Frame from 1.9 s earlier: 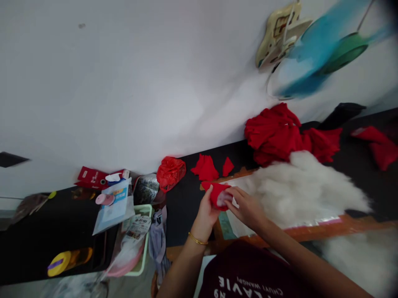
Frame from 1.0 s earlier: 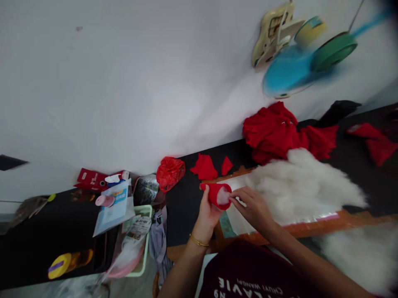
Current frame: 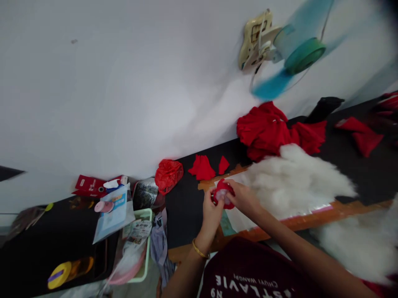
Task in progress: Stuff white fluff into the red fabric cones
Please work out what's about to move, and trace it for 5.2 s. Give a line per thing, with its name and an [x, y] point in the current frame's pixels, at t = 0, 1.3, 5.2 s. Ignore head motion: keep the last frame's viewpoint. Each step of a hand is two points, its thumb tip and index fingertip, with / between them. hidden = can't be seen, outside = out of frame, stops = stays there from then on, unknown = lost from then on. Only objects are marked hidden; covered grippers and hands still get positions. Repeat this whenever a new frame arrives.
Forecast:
stuffed red fabric cone: [223, 193] [202, 195] outside
left hand: [223, 197]/[216, 190] [209, 195]/[202, 189] unknown
right hand: [231, 192]/[225, 183] [234, 200]/[230, 197] [388, 138]/[388, 143]

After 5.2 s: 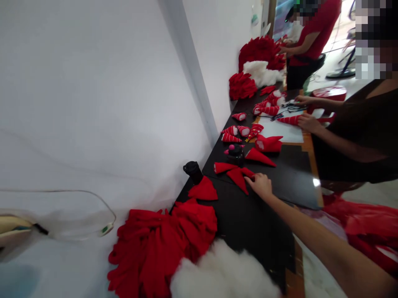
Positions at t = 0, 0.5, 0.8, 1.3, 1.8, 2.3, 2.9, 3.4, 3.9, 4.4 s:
red fabric cone: [238, 178] [241, 212] outside hidden hidden hidden hidden hidden hidden outside
small red fabric piece: hidden [229, 194] outside hidden outside stops
right hand: [246, 177]/[251, 178] [241, 209]/[240, 211] outside unknown

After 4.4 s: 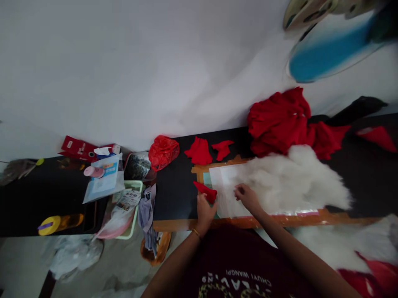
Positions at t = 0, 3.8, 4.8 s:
red fabric cone: [206, 192] [231, 215] [232, 218]
left hand: [217, 202]/[210, 195] [225, 186]/[221, 187] [226, 192]/[229, 192]

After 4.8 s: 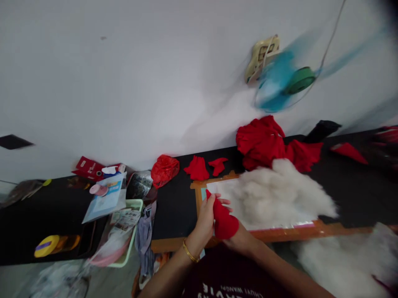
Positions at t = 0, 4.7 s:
right hand: [217, 230]/[208, 212] [234, 189]/[231, 189]

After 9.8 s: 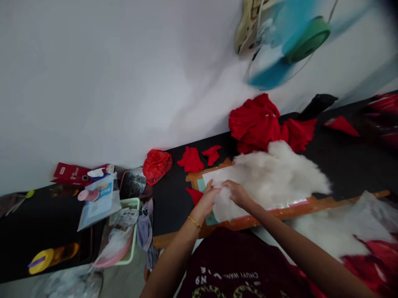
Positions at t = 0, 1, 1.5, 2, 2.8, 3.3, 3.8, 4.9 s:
left hand: [221, 188]/[215, 179] [218, 185]/[217, 185] [224, 186]/[220, 182] [224, 187]/[220, 183] [219, 191]/[217, 186] [220, 194]/[218, 188] [217, 190]/[216, 190] [230, 195]/[229, 192]
right hand: [233, 196]/[221, 188] [232, 188]/[229, 187] [228, 187]/[227, 187] [228, 187]/[228, 187] [229, 180]/[230, 188] [226, 182]/[227, 188] [231, 182]/[234, 189] [226, 177]/[227, 184]

